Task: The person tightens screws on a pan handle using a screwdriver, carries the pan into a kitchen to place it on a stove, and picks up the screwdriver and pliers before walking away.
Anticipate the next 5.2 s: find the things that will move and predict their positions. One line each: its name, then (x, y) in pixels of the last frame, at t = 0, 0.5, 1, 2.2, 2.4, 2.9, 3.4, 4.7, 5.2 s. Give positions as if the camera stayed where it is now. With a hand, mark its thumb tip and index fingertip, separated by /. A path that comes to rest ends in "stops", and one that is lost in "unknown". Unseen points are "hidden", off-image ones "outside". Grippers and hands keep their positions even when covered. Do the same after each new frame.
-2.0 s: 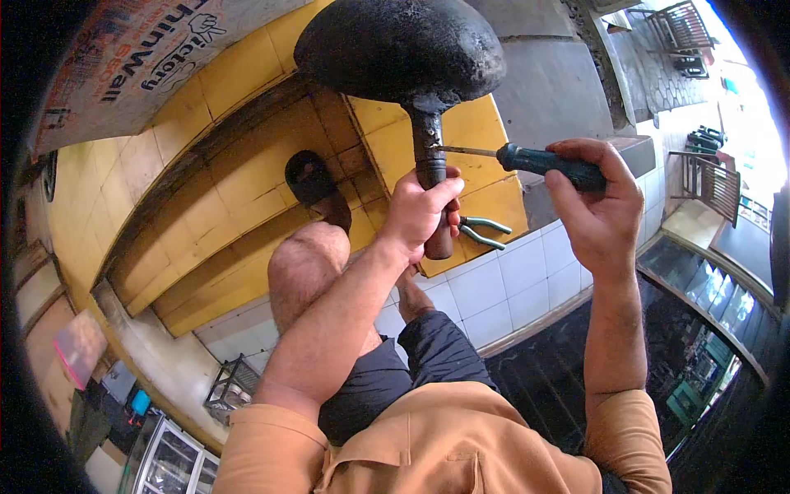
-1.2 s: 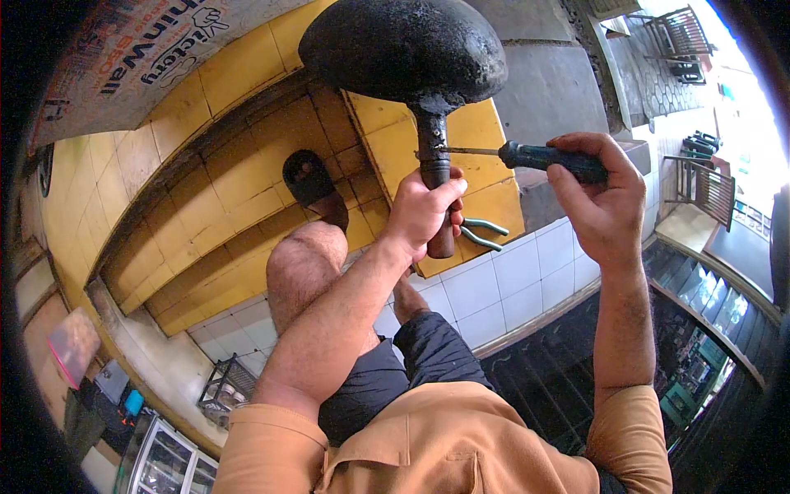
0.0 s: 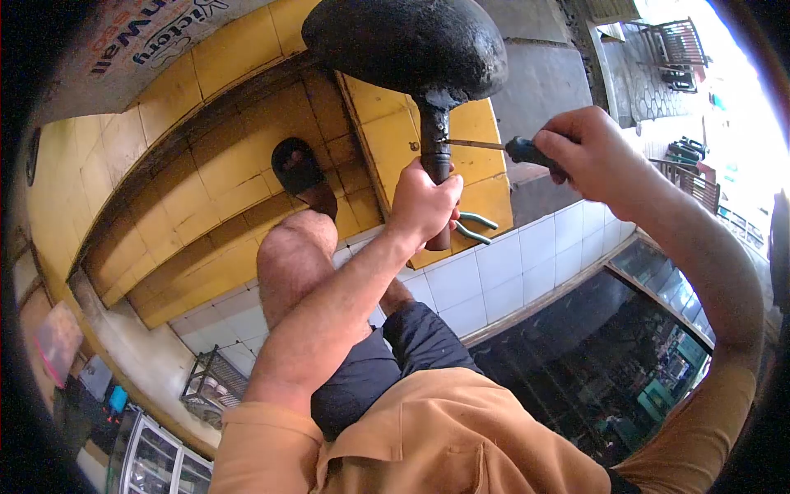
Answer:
screwdriver with dark teal handle: (521, 149) (518, 141) (508, 137) (515, 134) (516, 130) (515, 136) (509, 129) (512, 124) (508, 118)
left hand: (461, 179)/(452, 172) (459, 177)/(449, 171) (452, 173)/(443, 165) (443, 179)/(433, 169) (448, 173)/(437, 165) (444, 171)/(432, 163) (446, 166)/(435, 157) stops
right hand: (539, 146)/(545, 160) (540, 150)/(532, 121) (551, 172)/(531, 146) (540, 126)/(522, 131) (539, 112)/(530, 107) (525, 138)/(525, 142) (562, 156)/(534, 128) (524, 113)/(513, 105) (533, 141)/(515, 124)

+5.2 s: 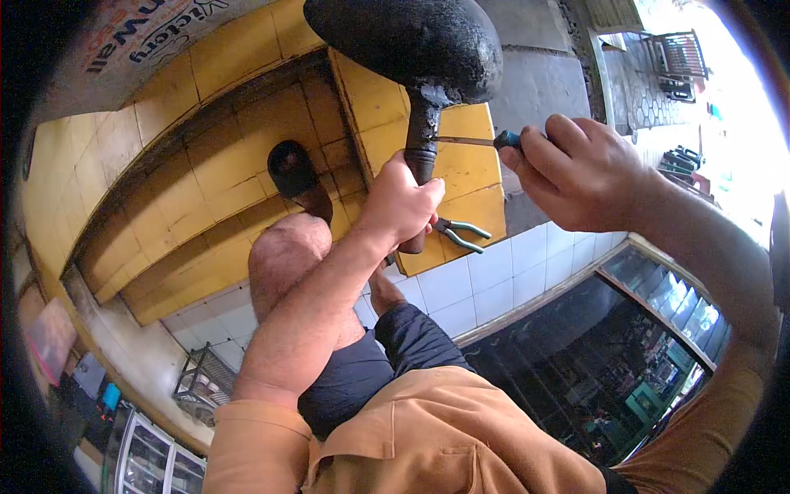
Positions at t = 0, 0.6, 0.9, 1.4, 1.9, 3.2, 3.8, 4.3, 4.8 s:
screwdriver with dark teal handle: (507, 142) (519, 150) (508, 137) (504, 154) (503, 146) (511, 146) (506, 121) (496, 133) (506, 148)
right hand: (531, 166)/(514, 150) (545, 180)/(515, 152) (535, 170)/(515, 147) (524, 167)/(496, 126) (529, 170)/(507, 136) (529, 168)/(524, 135) (536, 149)/(522, 131) (531, 155)/(511, 138) (525, 163)/(514, 147)

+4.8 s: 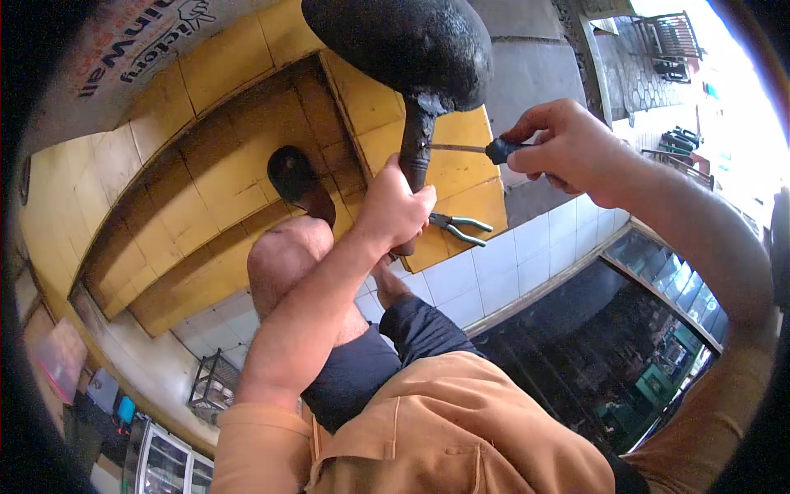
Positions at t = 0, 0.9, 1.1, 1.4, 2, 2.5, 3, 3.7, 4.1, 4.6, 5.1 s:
screwdriver with dark teal handle: (501, 151) (493, 144) (493, 152) (500, 160) (503, 140) (501, 139) (500, 137) (492, 129) (486, 141) (486, 141) (489, 135)
right hand: (520, 166)/(509, 149) (510, 144)/(510, 146) (498, 142)/(505, 155) (512, 162)/(506, 171) (542, 158)/(518, 135) unknown

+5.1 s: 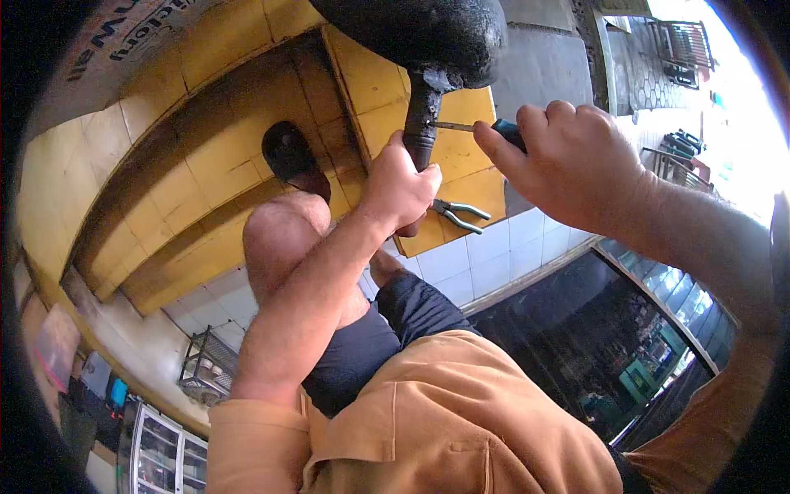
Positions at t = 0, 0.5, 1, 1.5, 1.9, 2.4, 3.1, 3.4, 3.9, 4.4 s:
black wok with wooden handle: (412, 35) (419, 51) (416, 55) (411, 19) (415, 25) (416, 25) (413, 24) (409, 29) (434, 12) (464, 8)
screwdriver with dark teal handle: (505, 131) (475, 130) (486, 132) (530, 118) (510, 126) (504, 129) (503, 119) (496, 128) (516, 137) (483, 178)
left hand: (435, 167)/(422, 156) (426, 165)/(414, 153) (422, 170)/(409, 158) (427, 161)/(415, 150) (429, 163)/(417, 154) (432, 161)/(419, 150) (431, 161)/(419, 152) (428, 163)/(416, 150) (431, 151)/(418, 140) (417, 144)/(402, 132)
right hand: (522, 158)/(499, 129) (515, 158)/(486, 126) (493, 132)/(481, 123) (562, 150)/(542, 116) (546, 148)/(528, 122) (536, 149)/(516, 118) (522, 139)/(504, 112) (524, 141)/(505, 123) (530, 157)/(526, 127) (478, 195)/(490, 189)

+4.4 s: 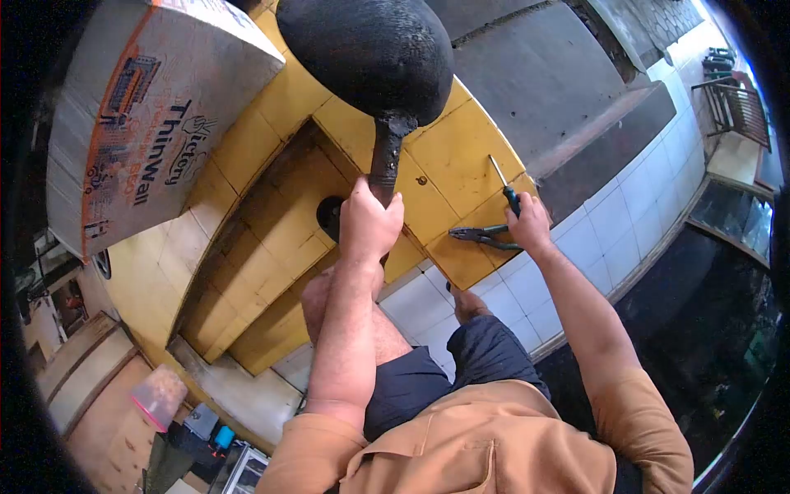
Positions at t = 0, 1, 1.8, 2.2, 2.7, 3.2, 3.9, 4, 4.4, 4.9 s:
black wok with wooden handle: (368, 59) (456, 91) (203, 324) (125, 362) (63, 352) (42, 292) hidden hidden hidden hidden
screwdriver with dark teal handle: (509, 193) (515, 209) (515, 209) hidden hidden hidden hidden hidden hidden hidden
left hand: (391, 191)/(376, 186) (490, 344)/(478, 339) (275, 424)/(275, 425) (164, 439)/(165, 442) (72, 420)/(75, 423) unknown
right hand: (509, 211)/(520, 201) (558, 285)/(568, 266) (466, 282)/(448, 245) (263, 277)/(269, 253) unknown

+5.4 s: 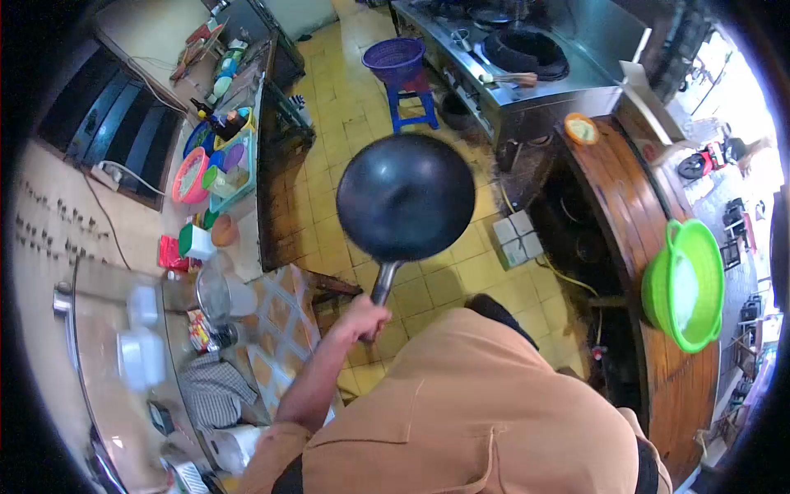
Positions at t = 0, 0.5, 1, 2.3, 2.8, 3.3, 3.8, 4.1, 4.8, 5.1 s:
black wok with wooden handle: (406, 200) (486, 47) (529, 52) (538, 54) (538, 54) (538, 54) hidden hidden hidden hidden
left hand: (388, 316)/(384, 321) (450, 66)/(446, 66) (489, 39)/(485, 38) (482, 27)/(487, 41) (500, 65)/(502, 85) (533, 266)/(536, 267) (557, 450)/(561, 449) (584, 432)/(581, 427) outside outside
right hand: (548, 375)/(549, 378) (517, 144)/(518, 150) (469, 139)/(466, 149) (396, 131)/(395, 139) (395, 217)/(395, 219) (340, 307)/(335, 310) (389, 391)/(387, 385) outside outside outside

